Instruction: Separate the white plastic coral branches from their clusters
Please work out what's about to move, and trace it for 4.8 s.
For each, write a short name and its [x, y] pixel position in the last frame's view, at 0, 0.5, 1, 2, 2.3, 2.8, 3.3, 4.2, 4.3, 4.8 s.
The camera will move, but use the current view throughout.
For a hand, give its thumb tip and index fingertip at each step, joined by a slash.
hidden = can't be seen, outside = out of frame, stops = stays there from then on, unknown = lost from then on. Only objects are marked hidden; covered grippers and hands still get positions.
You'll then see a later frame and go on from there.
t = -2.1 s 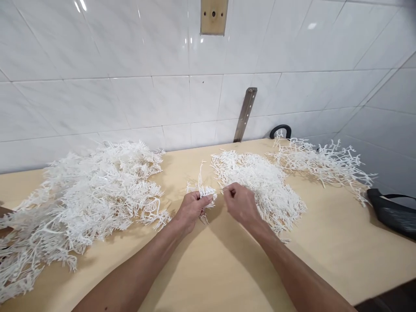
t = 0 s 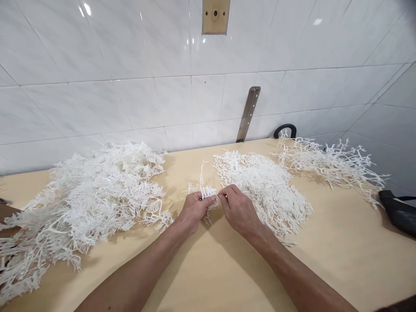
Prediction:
right hand: [223, 194]/[220, 199] [220, 194]/[219, 199] [218, 194]/[218, 198] [232, 191]/[231, 197] [260, 178]/[261, 175] [219, 195]/[218, 196] [220, 195]/[217, 196] [221, 194]/[219, 198] [222, 194]/[220, 197] [259, 177]/[261, 173]

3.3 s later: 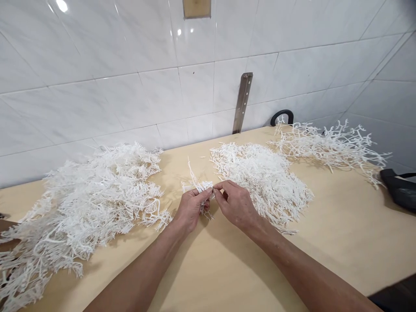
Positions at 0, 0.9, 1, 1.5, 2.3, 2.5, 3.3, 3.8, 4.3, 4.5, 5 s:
right hand: [217, 190]/[214, 191] [218, 189]/[217, 193] [219, 188]/[217, 192] [256, 168]/[258, 164] [217, 193]/[216, 198] [217, 192]/[217, 197] [215, 196]/[214, 201] [249, 172]/[251, 173] [212, 195]/[212, 197] stops

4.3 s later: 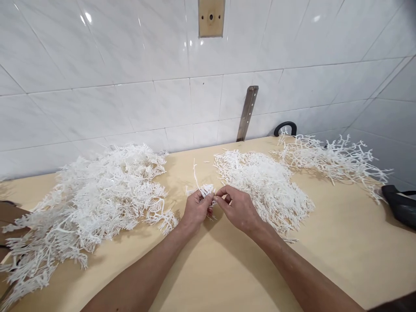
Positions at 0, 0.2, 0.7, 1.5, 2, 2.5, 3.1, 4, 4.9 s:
left hand: [217, 192]/[212, 199] [217, 191]/[212, 199] [218, 192]/[213, 198] [213, 197]/[209, 204] [218, 196]/[212, 203] [216, 192]/[210, 199] [215, 195]/[211, 197] [212, 189]/[206, 191] [212, 194]/[208, 194]
right hand: [216, 197]/[216, 199] [218, 197]/[217, 200] [219, 197]/[216, 202] [218, 201]/[218, 207] [250, 182]/[248, 185] [216, 200]/[214, 201] [218, 200]/[218, 206] [221, 195]/[219, 193] [212, 204]/[213, 209]

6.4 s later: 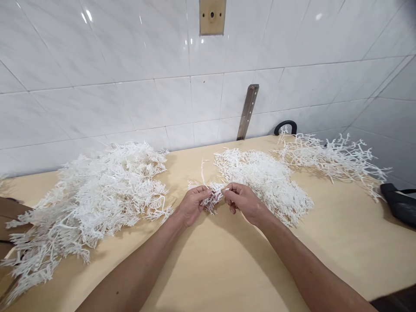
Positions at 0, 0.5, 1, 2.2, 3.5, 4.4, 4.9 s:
left hand: [215, 191]/[213, 195] [219, 201]/[218, 197] [219, 194]/[216, 194] [209, 185]/[211, 190] [220, 197]/[219, 193] [199, 180]/[206, 195] [210, 188]/[215, 198]
right hand: [220, 191]/[225, 197] [223, 187]/[229, 194] [219, 192]/[223, 196] [218, 190]/[224, 199] [217, 197]/[219, 203] [223, 188]/[221, 191] [223, 186]/[222, 189]

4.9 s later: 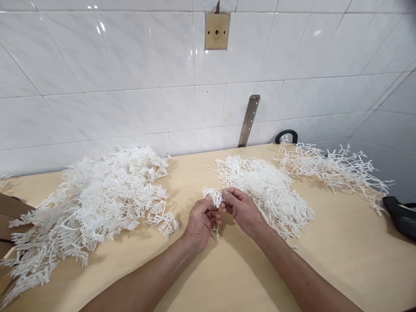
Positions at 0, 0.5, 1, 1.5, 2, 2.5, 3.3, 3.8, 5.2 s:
left hand: [211, 194]/[216, 204] [219, 199]/[215, 207] [215, 195]/[208, 207] [219, 197]/[212, 207] [218, 199]/[211, 212] [219, 203]/[210, 212] [216, 197]/[209, 208] [215, 197]/[208, 208] [214, 193]/[206, 205]
right hand: [223, 192]/[222, 195] [222, 194]/[221, 198] [219, 197]/[219, 201] [223, 197]/[220, 198] [222, 200]/[219, 202] [223, 200]/[220, 202] [221, 197]/[218, 200] [220, 198]/[218, 202] [233, 191]/[232, 192]

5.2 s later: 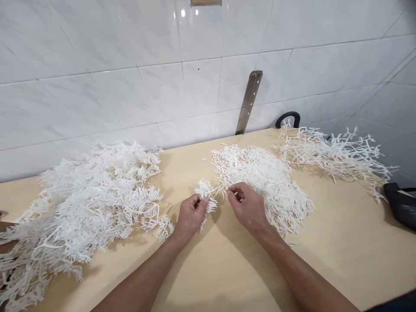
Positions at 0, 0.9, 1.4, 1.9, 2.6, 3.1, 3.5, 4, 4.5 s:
right hand: [231, 192]/[230, 193] [217, 201]/[214, 203] [217, 202]/[215, 205] [218, 203]/[216, 206] [257, 179]/[258, 181] [217, 198]/[214, 196] [212, 202]/[209, 202] stops

